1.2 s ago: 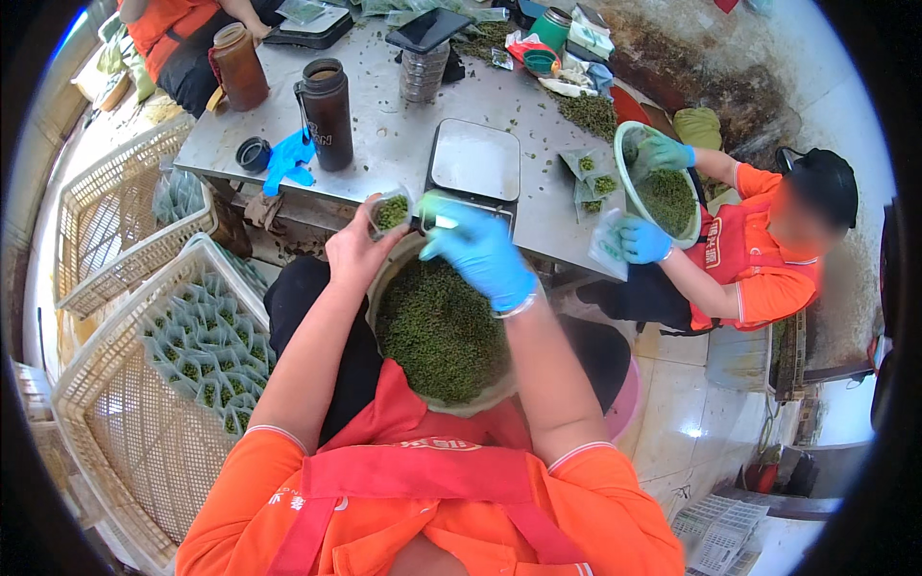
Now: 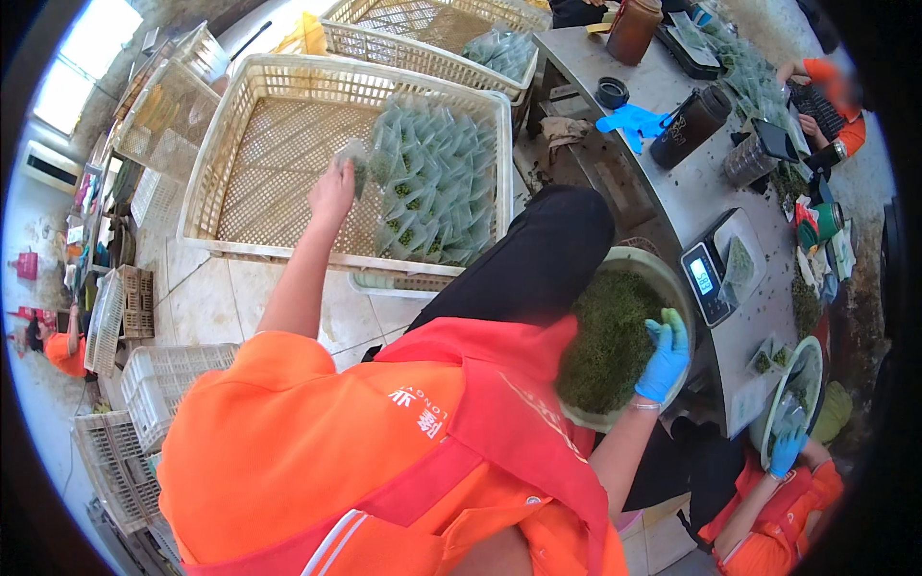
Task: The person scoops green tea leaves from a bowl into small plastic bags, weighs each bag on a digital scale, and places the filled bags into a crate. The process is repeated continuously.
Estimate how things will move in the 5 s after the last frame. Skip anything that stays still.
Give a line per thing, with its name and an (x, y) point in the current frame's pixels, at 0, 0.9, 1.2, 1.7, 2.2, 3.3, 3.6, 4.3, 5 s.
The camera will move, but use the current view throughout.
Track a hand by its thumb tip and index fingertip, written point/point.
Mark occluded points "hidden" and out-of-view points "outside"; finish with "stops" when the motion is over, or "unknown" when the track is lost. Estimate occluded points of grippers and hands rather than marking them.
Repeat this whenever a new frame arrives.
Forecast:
left hand: (350, 163)/(337, 165) (613, 327)/(635, 310) (614, 343)/(634, 327) (619, 333)/(630, 324) (627, 335)/(634, 329) (616, 304)/(618, 299) (615, 297)/(618, 288) (613, 321)/(620, 314) (613, 322)/(618, 315)
right hand: (665, 327)/(670, 311) (618, 340)/(619, 339) (691, 330)/(704, 317) (710, 306)/(722, 296) (649, 332)/(656, 327) (650, 347)/(656, 344) (616, 318)/(631, 315) (722, 311)/(731, 301) (615, 333)/(619, 333)

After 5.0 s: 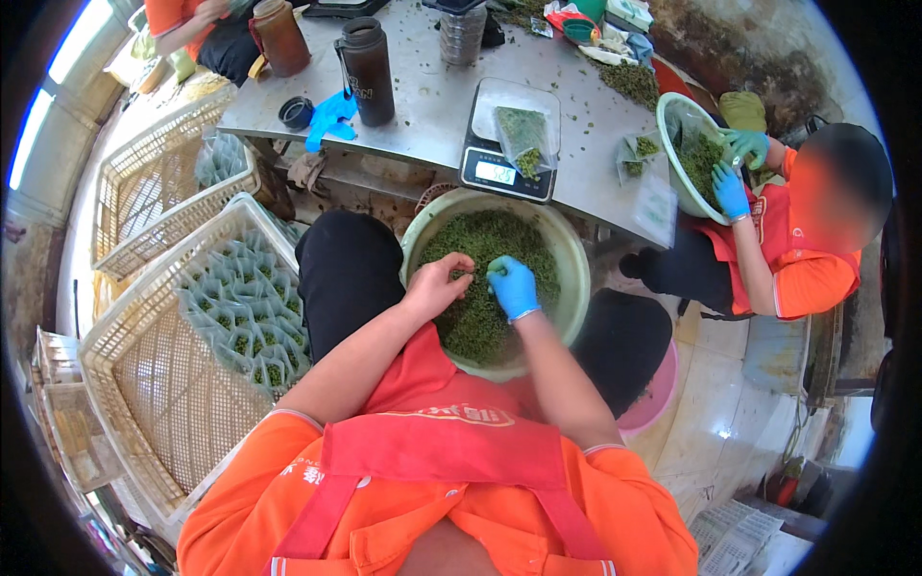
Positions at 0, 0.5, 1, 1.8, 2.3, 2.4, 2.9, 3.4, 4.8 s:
small plastic bag of green leaves: (523, 138) (523, 138) (523, 138) (441, 165) (443, 164) (440, 167) (433, 156) (417, 168) hidden
small plastic bag of green leaves: (643, 147) (643, 147) (643, 147) (643, 147) (643, 147) (643, 147) (616, 130) (580, 110) (525, 132)
left hand: (469, 276)/(468, 265) (479, 281)/(479, 283) (460, 221)/(460, 211) (443, 187)/(431, 156) (425, 193)/(427, 156) (425, 191)/(429, 152) (430, 165)/(408, 149) (402, 166)/(399, 158) (384, 279)/(385, 260)
right hand: (487, 275)/(490, 272) (524, 220)/(525, 206) (528, 208)/(530, 188) (453, 185)/(446, 171) (440, 198)/(433, 184) (439, 199)/(431, 185) (619, 141)/(622, 127) (566, 138)/(587, 106) (488, 281)/(490, 277)

